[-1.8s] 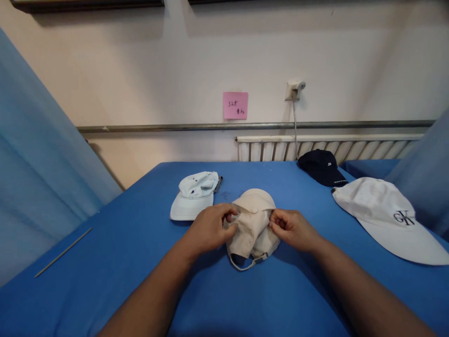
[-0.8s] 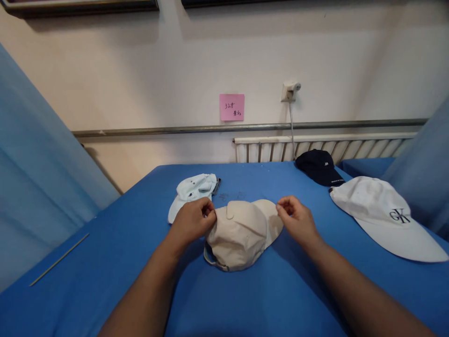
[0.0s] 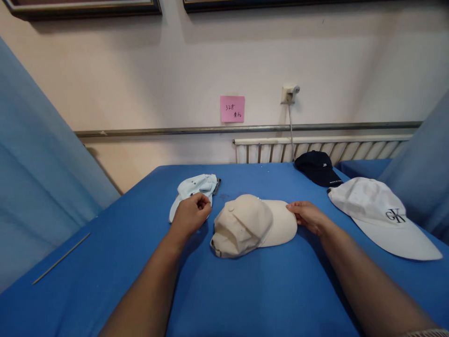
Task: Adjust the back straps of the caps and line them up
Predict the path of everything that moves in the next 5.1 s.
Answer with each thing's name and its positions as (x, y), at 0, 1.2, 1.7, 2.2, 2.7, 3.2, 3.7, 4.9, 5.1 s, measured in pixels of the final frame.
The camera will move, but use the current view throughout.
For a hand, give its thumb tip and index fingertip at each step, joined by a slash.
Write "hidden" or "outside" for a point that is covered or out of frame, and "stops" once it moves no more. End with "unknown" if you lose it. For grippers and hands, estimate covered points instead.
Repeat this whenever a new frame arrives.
beige baseball cap: (250, 225) (283, 167) stops
pale blue baseball cap: (195, 190) (195, 190) (195, 190) (195, 190) (192, 190) (197, 190) (203, 190) (261, 206) (265, 203)
left hand: (208, 207)/(210, 207) (232, 222)/(234, 225) (232, 224)/(234, 226) (205, 203)/(205, 197) (199, 218)/(201, 196) unknown
right hand: (284, 207)/(289, 211) (298, 176)/(297, 177) (296, 183)/(299, 183) unknown

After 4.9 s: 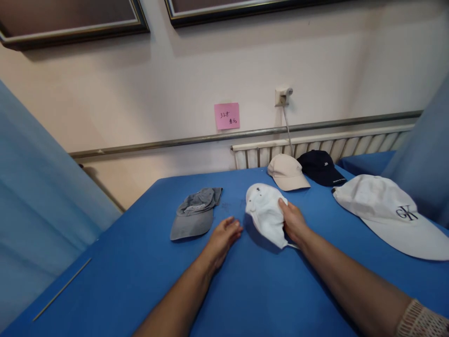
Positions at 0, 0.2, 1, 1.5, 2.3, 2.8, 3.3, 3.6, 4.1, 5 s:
pale blue baseball cap: (267, 214) (270, 211) (251, 211) (250, 209) (250, 206) stops
left hand: (238, 221)/(234, 216) (248, 227)/(246, 223) (232, 217)/(227, 211) (225, 218)/(223, 209) (255, 248)/(260, 243) (252, 246)/(258, 243) (254, 250)/(260, 245) (254, 251)/(260, 245) (248, 243)/(251, 243) (249, 231)/(249, 232)
right hand: (278, 199)/(274, 200) (281, 198)/(277, 200) (279, 207)/(278, 202) (263, 223)/(261, 221) (257, 243)/(257, 237) (259, 241)/(257, 236) (263, 238)/(259, 239) (263, 238)/(259, 239) (264, 236)/(259, 238) (260, 230)/(256, 229)

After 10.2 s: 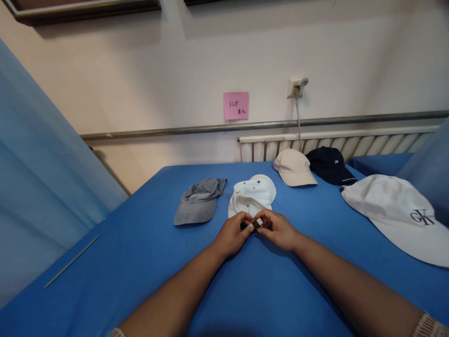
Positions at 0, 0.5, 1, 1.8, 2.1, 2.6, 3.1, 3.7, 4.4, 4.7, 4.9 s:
right hand: (259, 229)/(255, 221) (258, 230)/(254, 227) (259, 228)/(257, 225) (260, 226)/(258, 223) (259, 228)/(257, 224) (258, 230)/(254, 222) (269, 211)/(272, 208) (257, 217)/(260, 220) (259, 217)/(264, 223) stops

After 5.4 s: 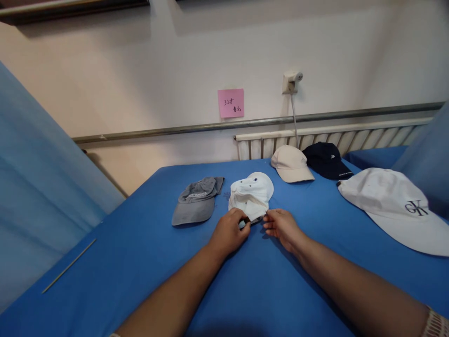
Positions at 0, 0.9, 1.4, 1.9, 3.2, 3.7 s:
right hand: (266, 211)/(265, 215) (255, 220)/(257, 211) (254, 218)/(260, 216) (257, 213)/(263, 215) stops

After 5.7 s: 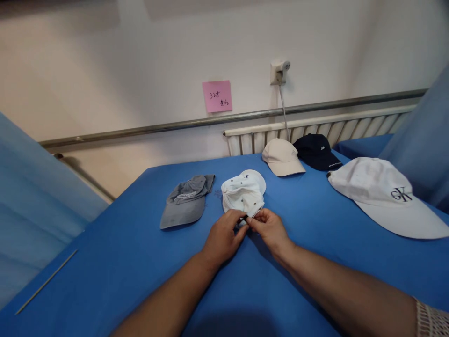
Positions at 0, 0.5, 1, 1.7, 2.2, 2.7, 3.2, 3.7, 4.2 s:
left hand: (246, 226)/(248, 218) (243, 219)/(247, 216) (245, 222)/(246, 215) (245, 222)/(245, 214) (247, 222)/(246, 215) (248, 225)/(249, 211) (239, 215)/(242, 207) (235, 212)/(239, 214) (234, 212)/(238, 216)

